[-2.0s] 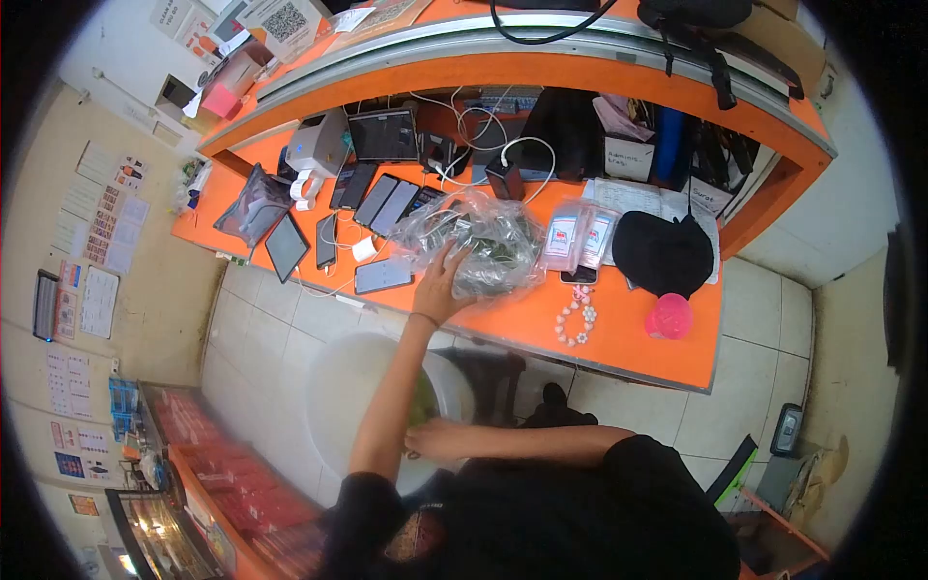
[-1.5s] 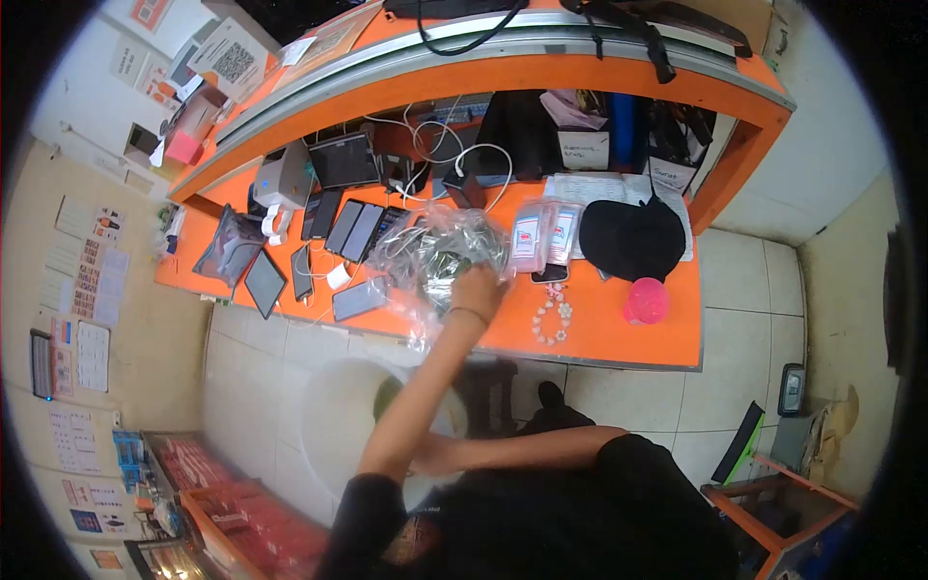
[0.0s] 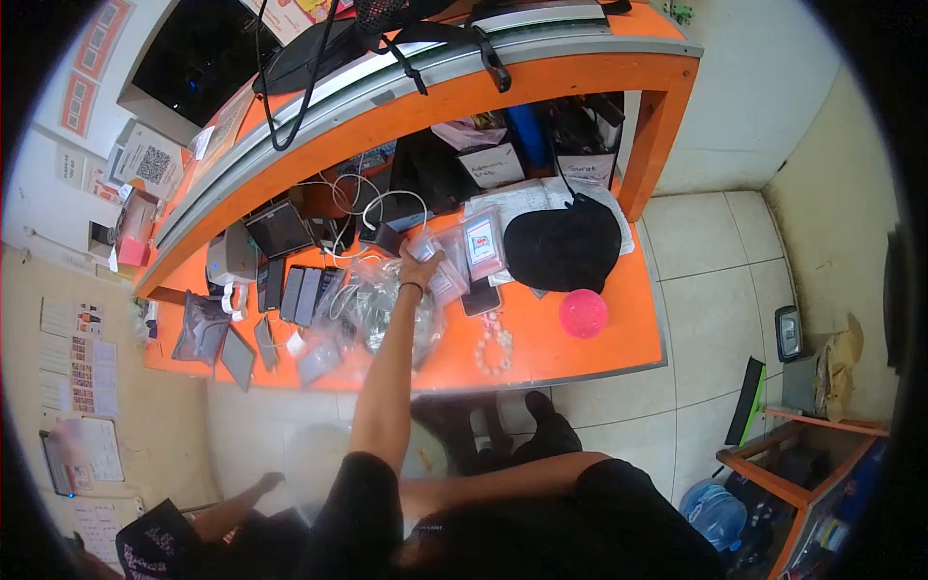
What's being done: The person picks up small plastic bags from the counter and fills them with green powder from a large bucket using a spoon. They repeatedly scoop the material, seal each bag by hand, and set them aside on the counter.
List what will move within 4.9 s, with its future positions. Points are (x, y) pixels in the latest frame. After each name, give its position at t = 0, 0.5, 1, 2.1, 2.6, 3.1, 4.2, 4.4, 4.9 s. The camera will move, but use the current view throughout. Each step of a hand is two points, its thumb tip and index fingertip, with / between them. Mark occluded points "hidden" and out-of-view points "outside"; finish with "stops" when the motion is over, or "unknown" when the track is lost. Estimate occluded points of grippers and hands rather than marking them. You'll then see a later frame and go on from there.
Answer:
stack of small zip bags: hidden hidden hidden (440, 249) (437, 251) (371, 259) (307, 536) stops
labelled packet of zip bags: (441, 271) (449, 271) (445, 281) (450, 288) stops
left hand: (445, 252)/(404, 236) (455, 253)/(432, 229) (428, 266)/(430, 251) (414, 257)/(401, 251) (436, 269)/(418, 245) (358, 239)/(355, 234) (303, 525)/(308, 515) (308, 523)/(308, 522) (311, 521)/(316, 515)
right hand: (387, 511)/(385, 506) (386, 515)/(384, 511) (397, 517)/(397, 507) (400, 512)/(400, 506) (400, 516)/(398, 507) (394, 519)/(395, 508) (314, 524)/(320, 520) (318, 530)/(324, 526) (308, 526)/(313, 522)

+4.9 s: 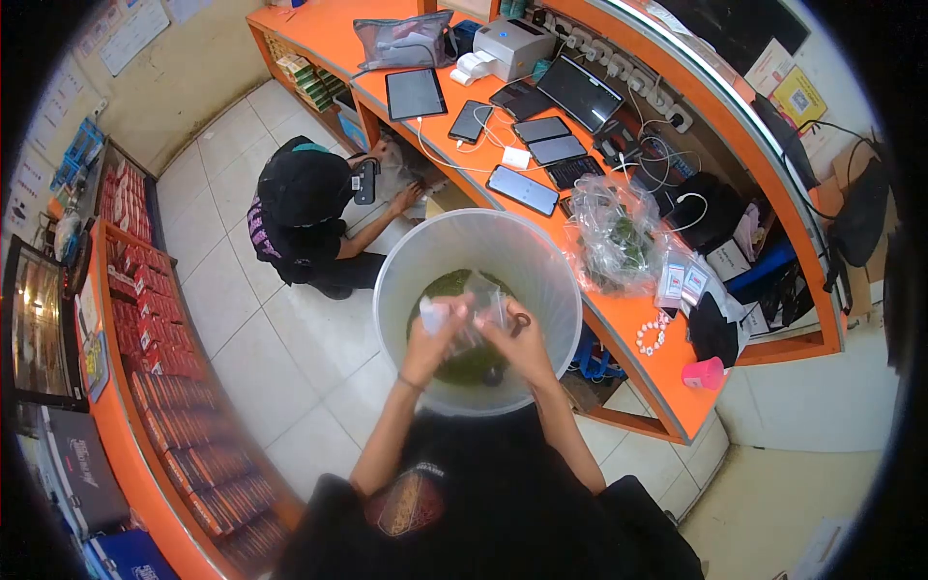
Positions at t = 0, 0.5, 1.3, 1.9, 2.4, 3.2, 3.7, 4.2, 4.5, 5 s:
stack of small zip bags: (439, 315) (446, 329) (408, 320) (413, 328) (442, 346) (434, 340) (414, 325) (440, 345) (422, 335) (392, 318)
black long-handled spoon: (509, 345) (503, 333) (476, 360) (500, 358) (486, 362) (511, 373) (468, 333) (489, 344) (499, 317) (479, 314)
small clear zip bag: (486, 310) (509, 292) (457, 299) (468, 317) (465, 324) (462, 314) (441, 311) (447, 317) (439, 322) (408, 304)
left hand: (466, 309)/(464, 306) (441, 303)/(442, 291) (431, 305)/(430, 310) (439, 318)/(419, 299) (454, 347)/(450, 332) (439, 336)/(427, 328) (433, 319)/(421, 312) (465, 349)/(463, 310) (457, 333)/(436, 295) (431, 312)/(397, 272)
right hand: (480, 313)/(487, 314) (487, 296)/(482, 303) (482, 312)/(482, 310) (478, 316)/(480, 316) (457, 331)/(465, 335) (458, 334)/(465, 332) (452, 324)/(464, 317) (468, 320)/(471, 297) (485, 300)/(485, 289) (450, 291)/(451, 290)

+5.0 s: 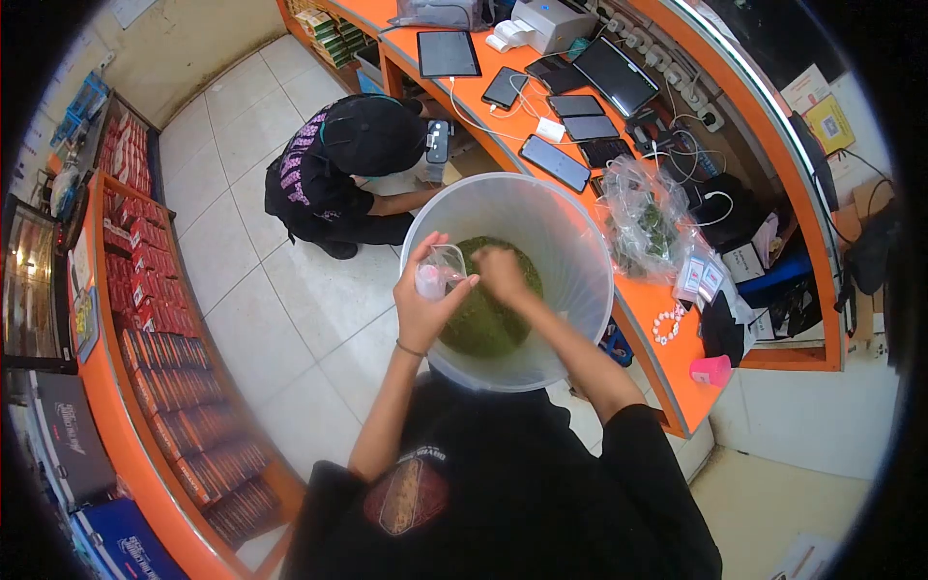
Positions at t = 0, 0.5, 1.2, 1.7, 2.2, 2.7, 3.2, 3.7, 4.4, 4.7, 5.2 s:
stack of small zip bags: (431, 280) (422, 277) (473, 288) (474, 295) (493, 310) (476, 304) (460, 295) (478, 312) (618, 239) (525, 286) (493, 292)
black long-handled spoon: (517, 284) (495, 280) (527, 312) (548, 325) (540, 302) (532, 289) (525, 294) (533, 318) (540, 315) (542, 313) (547, 311)
small clear zip bag: (448, 265) (438, 259) (477, 275) (479, 280) (503, 290) (513, 311) (505, 299) (508, 313) (653, 242) hidden hidden
left hand: (472, 276)/(438, 230) (460, 269)/(418, 228) (498, 298)/(463, 226) (505, 297)/(471, 232) (510, 311)/(497, 257) (500, 306)/(498, 285) (492, 284)/(489, 280) (507, 304)/(504, 297) (642, 248)/(644, 209) (548, 272)/(552, 248) (518, 289)/(515, 266)
right hand: (478, 257)/(479, 256) (501, 265)/(494, 277) (533, 340)/(538, 325) (545, 329)/(543, 326) (513, 298)/(521, 296) (534, 311)/(537, 307) (525, 300)/(524, 301) (513, 310)/(516, 308) (533, 328)/(538, 328) (533, 297)/(536, 298) (531, 294)/(523, 291)

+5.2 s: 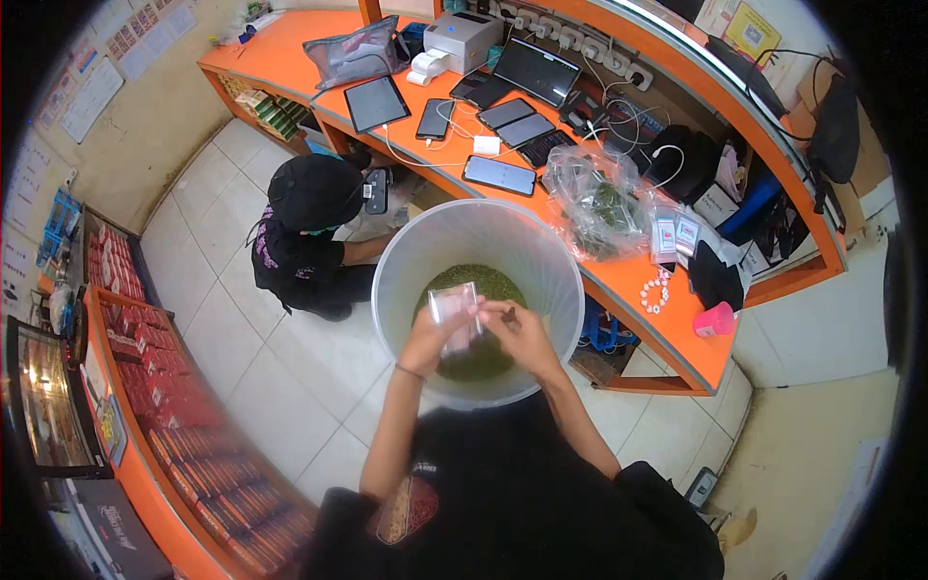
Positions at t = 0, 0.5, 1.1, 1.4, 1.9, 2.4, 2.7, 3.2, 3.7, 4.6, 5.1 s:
stack of small zip bags: (454, 315) (415, 309) (458, 326) (475, 343) (468, 328) (456, 325) (459, 333) (421, 322) (397, 312) (442, 304) (454, 302)
black long-handled spoon: (509, 318) (526, 315) (512, 326) (508, 323) (503, 319) (500, 320) (495, 323) (469, 290) (491, 290) (537, 291) (503, 322)
small clear zip bag: hidden (484, 289) (467, 294) (477, 316) (468, 301) (467, 307) (466, 316) (429, 306) (405, 295) (453, 292) (465, 293)
left hand: (474, 305)/(470, 286) (440, 290)/(424, 272) (482, 315)/(474, 311) (489, 335)/(480, 328) (478, 320)/(467, 318) (469, 319)/(461, 303) (479, 342)/(476, 295) (443, 316)/(422, 281) (422, 302)/(390, 271) (464, 303)/(432, 256) (479, 305)/(444, 252)
right hand: (488, 307)/(482, 305) (507, 299)/(502, 297) (493, 314)/(494, 315) (488, 328)/(494, 331) (485, 318)/(488, 314) (488, 314)/(492, 297) (480, 322)/(480, 301) (451, 291)/(452, 288) (410, 346)/(419, 344) (563, 289)/(558, 288) (505, 357)/(515, 345)

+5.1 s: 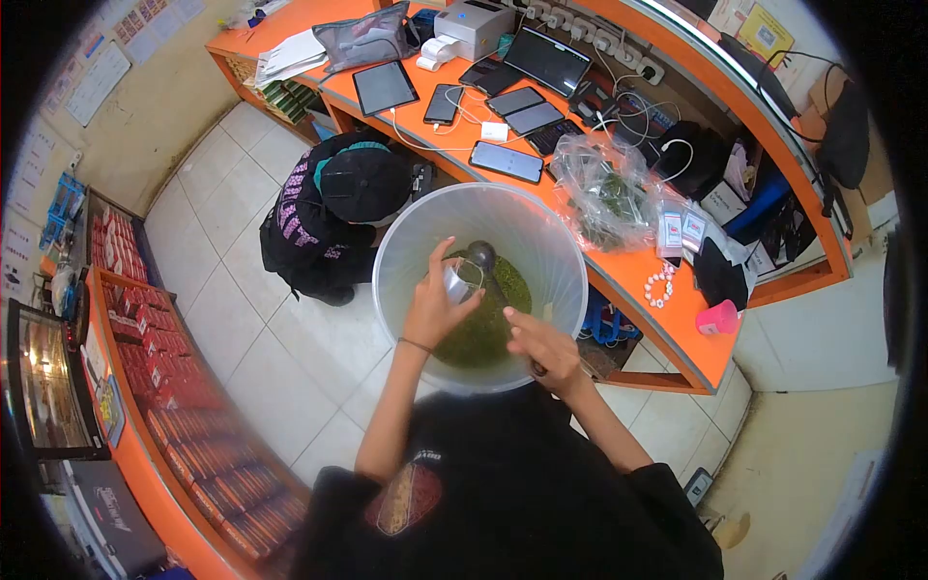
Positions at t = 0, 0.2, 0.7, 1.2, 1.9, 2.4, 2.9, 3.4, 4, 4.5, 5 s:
stack of small zip bags: (455, 284) (452, 288) (457, 303) (443, 297) (446, 301) (438, 300) (558, 190) (485, 291) (462, 303) (470, 317) (457, 301)
black long-handled spoon: (505, 304) (520, 340) (523, 275) (522, 299) (515, 300) (525, 311) (528, 305) (530, 298) (533, 299) (527, 306) (516, 296)
small clear zip bag: (467, 275) (465, 275) (477, 290) (480, 293) (482, 299) (479, 300) (604, 193) hidden hidden hidden hidden
small clear zip bag: hidden hidden hidden hidden hidden hidden hidden hidden (507, 284) (492, 289) (477, 283)
left hand: (481, 288)/(448, 232) (476, 289)/(444, 235) (476, 303)/(466, 260) (470, 282)/(469, 282) (467, 283)/(467, 282) (457, 284)/(452, 281) (583, 184)/(570, 164) (497, 272)/(498, 244) (490, 295)/(485, 285) (494, 307)/(494, 300) (473, 294)/(463, 292)
right hand: (506, 341)/(516, 328) (514, 332)/(519, 322) (492, 287)/(494, 282) (498, 295)/(498, 297) (494, 290)/(498, 289) (505, 305)/(508, 303) (493, 324)/(495, 322) (506, 284)/(505, 286) (507, 289)/(507, 291) (498, 291)/(503, 304) (484, 305)/(495, 307)

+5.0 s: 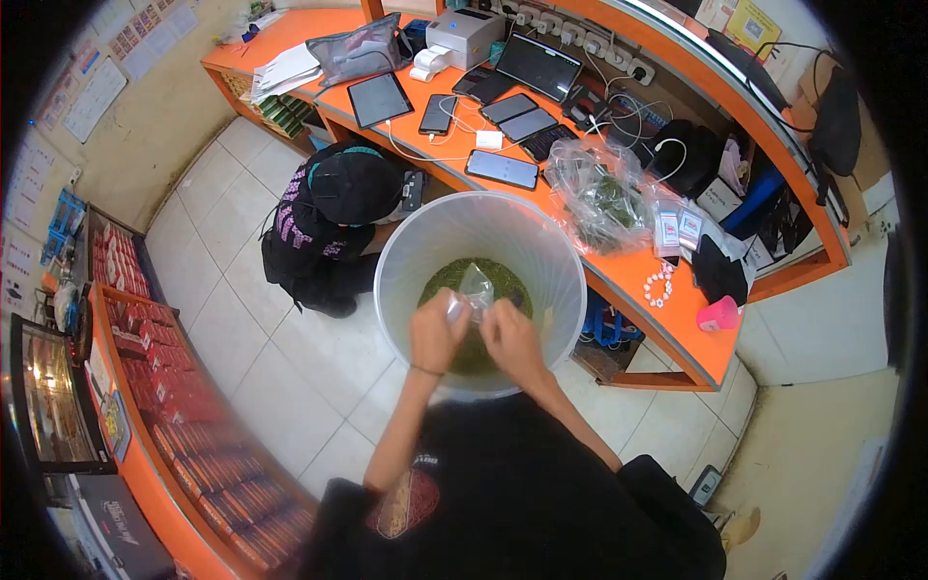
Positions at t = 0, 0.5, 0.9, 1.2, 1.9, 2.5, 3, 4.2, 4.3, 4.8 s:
stack of small zip bags: (457, 309) (454, 318) (413, 305) (404, 298) (407, 299) (445, 296) (439, 295) (442, 304) (438, 302) (430, 301)
black long-handled spoon: (515, 302) (501, 300) (481, 267) (486, 272) (501, 286) (525, 273) (484, 314) (492, 294) (495, 280) (509, 296)
small clear zip bag: (476, 290) (458, 292) (426, 292) (418, 287) (420, 289) (458, 291) (450, 284) (469, 297) stops
left hand: (472, 301)/(462, 300) (477, 316)/(473, 288) (452, 307)/(420, 268) (442, 299)/(404, 257) (445, 299)/(407, 262) (475, 307)/(442, 255) (474, 301)/(424, 241) (461, 301)/(453, 278) (458, 294)/(454, 283) (454, 285)/(454, 282)
right hand: (483, 311)/(495, 313) (484, 298)/(495, 283) (467, 252)/(462, 257) (439, 294)/(443, 296) (520, 247)/(509, 259) (569, 258)/(548, 259) (485, 337)/(485, 325) (491, 290)/(488, 287) (487, 286)/(489, 281) (487, 292)/(490, 290)

